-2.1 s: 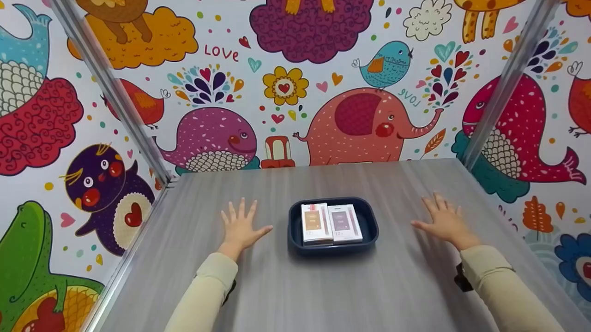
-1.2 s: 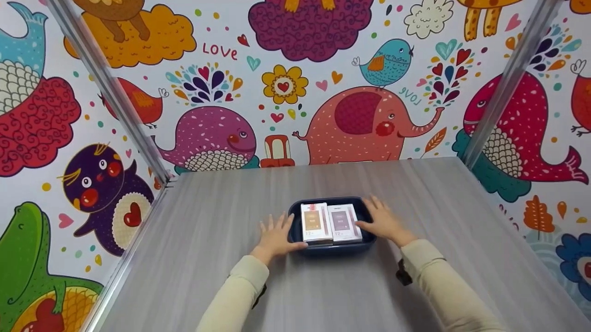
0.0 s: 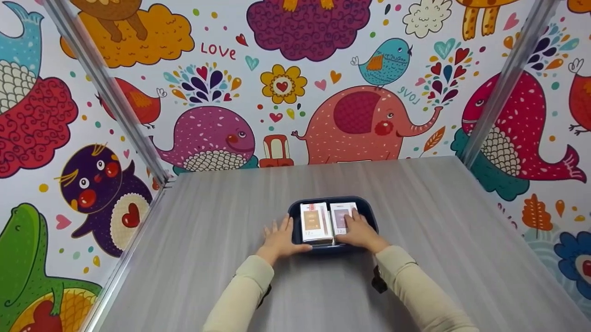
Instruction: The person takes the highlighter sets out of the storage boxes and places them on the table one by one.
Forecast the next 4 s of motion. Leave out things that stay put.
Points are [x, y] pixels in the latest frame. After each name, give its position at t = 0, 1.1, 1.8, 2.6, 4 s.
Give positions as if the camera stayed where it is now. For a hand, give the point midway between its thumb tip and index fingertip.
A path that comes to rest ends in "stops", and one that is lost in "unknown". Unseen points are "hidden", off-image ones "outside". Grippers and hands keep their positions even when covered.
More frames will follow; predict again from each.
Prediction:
white highlighter box with purple label: [345, 221] [345, 220] [344, 219] [354, 205] [400, 244]
right hand: [341, 231] [340, 224] [340, 226] [348, 210] [396, 247]

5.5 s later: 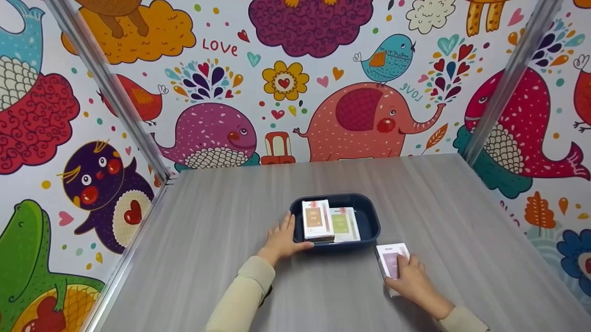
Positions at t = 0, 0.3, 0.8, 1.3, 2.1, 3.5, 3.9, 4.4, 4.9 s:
right hand: [392, 273] [390, 276] [388, 276] [387, 258] [374, 229] [341, 229] [342, 233] [344, 233] [341, 237]

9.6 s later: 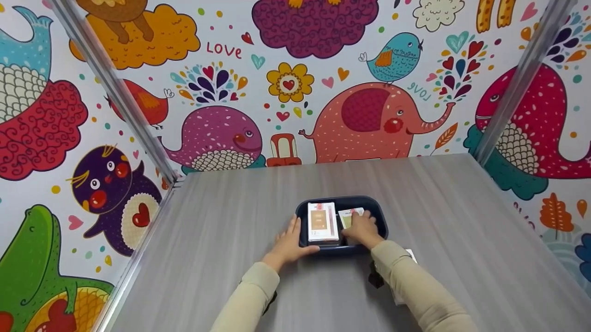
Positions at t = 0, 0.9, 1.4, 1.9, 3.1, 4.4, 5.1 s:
white highlighter box with green label: [354, 226] [354, 223] [359, 217] [364, 215] [372, 282] [372, 291] [378, 280]
right hand: [348, 228] [347, 225] [352, 218] [357, 217] [364, 284] [361, 290] [367, 278]

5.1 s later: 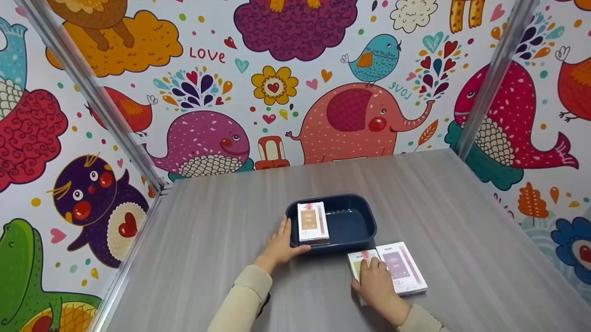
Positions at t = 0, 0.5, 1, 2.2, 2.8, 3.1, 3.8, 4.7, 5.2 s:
right hand: [359, 274] [360, 272] [361, 276] [366, 211] [355, 214] stops

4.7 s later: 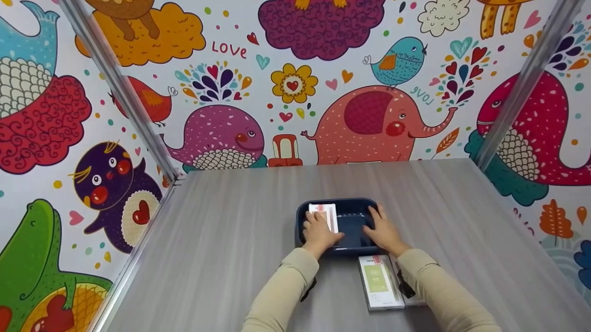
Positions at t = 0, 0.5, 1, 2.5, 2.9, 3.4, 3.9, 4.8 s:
white highlighter box with orange label: [323, 223] [323, 223] [322, 223] [322, 223] [322, 219] [321, 220] [323, 226] [329, 261]
left hand: [329, 227] [328, 227] [326, 227] [323, 225] [322, 221] [321, 222] [325, 227] [332, 264]

